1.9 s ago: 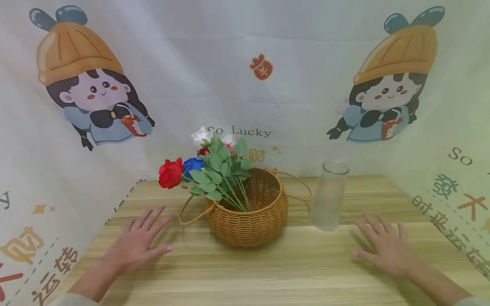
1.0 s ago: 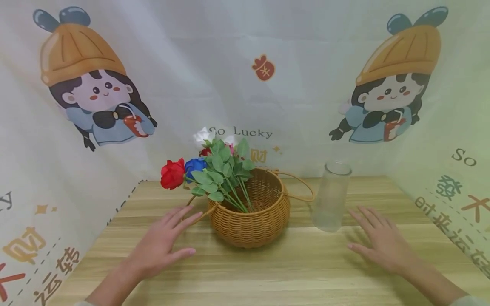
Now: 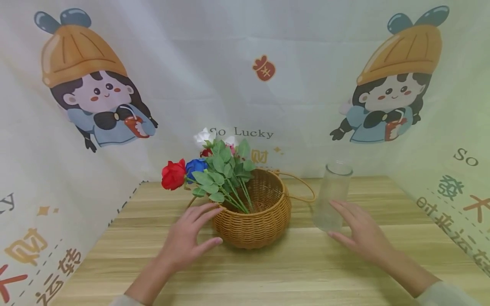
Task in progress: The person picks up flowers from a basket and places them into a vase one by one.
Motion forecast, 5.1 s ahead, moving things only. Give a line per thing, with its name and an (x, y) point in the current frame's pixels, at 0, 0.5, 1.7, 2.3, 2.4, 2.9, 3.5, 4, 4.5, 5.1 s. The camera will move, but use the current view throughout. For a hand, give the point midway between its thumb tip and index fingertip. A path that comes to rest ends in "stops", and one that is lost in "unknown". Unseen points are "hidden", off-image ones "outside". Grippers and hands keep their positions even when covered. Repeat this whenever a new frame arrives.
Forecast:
left hand: (219, 218) (225, 209) (228, 205) stops
right hand: (316, 211) (308, 206) (280, 187) (262, 181) (259, 179) (248, 175) (235, 174) (230, 184) (229, 193) (231, 191)

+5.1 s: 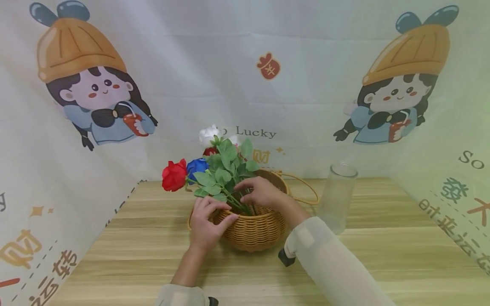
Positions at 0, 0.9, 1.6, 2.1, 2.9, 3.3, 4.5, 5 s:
white rose: (211, 135) (214, 131) (243, 103) (269, 78) (336, 39) (358, 26) (375, 54) (360, 71)
right hand: (233, 191) (238, 183) (250, 171) (265, 158) (302, 135) (320, 126) (335, 138) (334, 149)

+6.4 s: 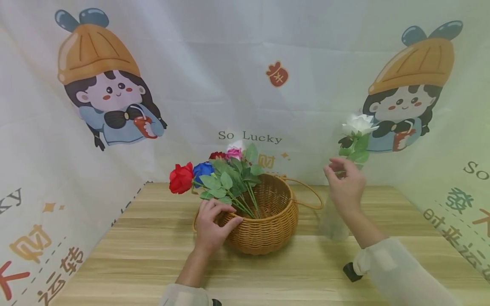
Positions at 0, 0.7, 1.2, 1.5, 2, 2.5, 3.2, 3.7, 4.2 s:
blue rose: (203, 173) (203, 173) (203, 173) (203, 173) (203, 173) (205, 170) (207, 167) (219, 157) (221, 153)
right hand: (317, 162) (283, 169) (259, 174) (251, 175) (237, 186) (235, 201) (238, 199) (243, 193) (242, 188)

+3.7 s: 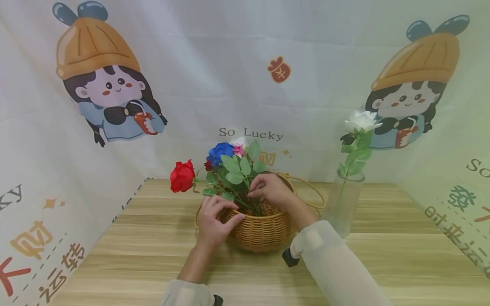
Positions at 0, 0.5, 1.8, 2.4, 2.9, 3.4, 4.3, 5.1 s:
blue rose: (220, 154) (222, 150) (284, 100) (323, 81) (350, 63) (367, 55) (364, 91) (343, 137)
right hand: (244, 190) (243, 185) (275, 155) (302, 140) (323, 129) (339, 123) (340, 146) (342, 157)

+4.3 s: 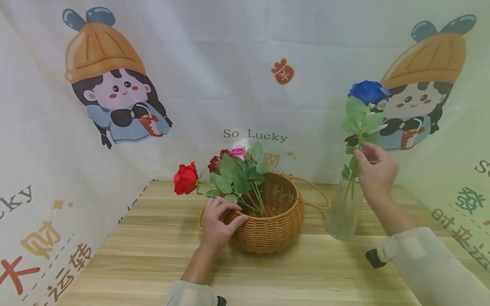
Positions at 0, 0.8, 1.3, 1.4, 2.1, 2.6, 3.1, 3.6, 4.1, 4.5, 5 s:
blue rose: (368, 93) (347, 139) (336, 140) stops
right hand: (344, 147) (346, 158) (350, 159) (351, 159) (339, 158) (309, 166) (285, 173) (264, 176) (248, 178) (240, 192) (238, 203)

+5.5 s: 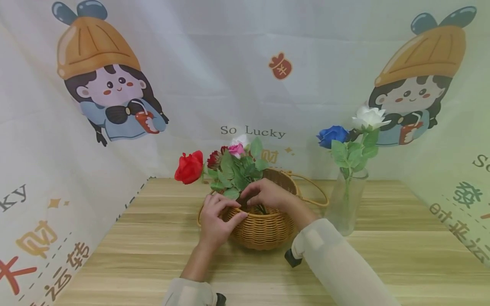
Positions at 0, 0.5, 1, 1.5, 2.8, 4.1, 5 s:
bright red rose: (189, 167) (209, 150) (209, 148) (221, 131) (294, 86) (361, 52) (380, 58)
right hand: (239, 197) (244, 187) (246, 187) (248, 183) (279, 160) (333, 137) (351, 140)

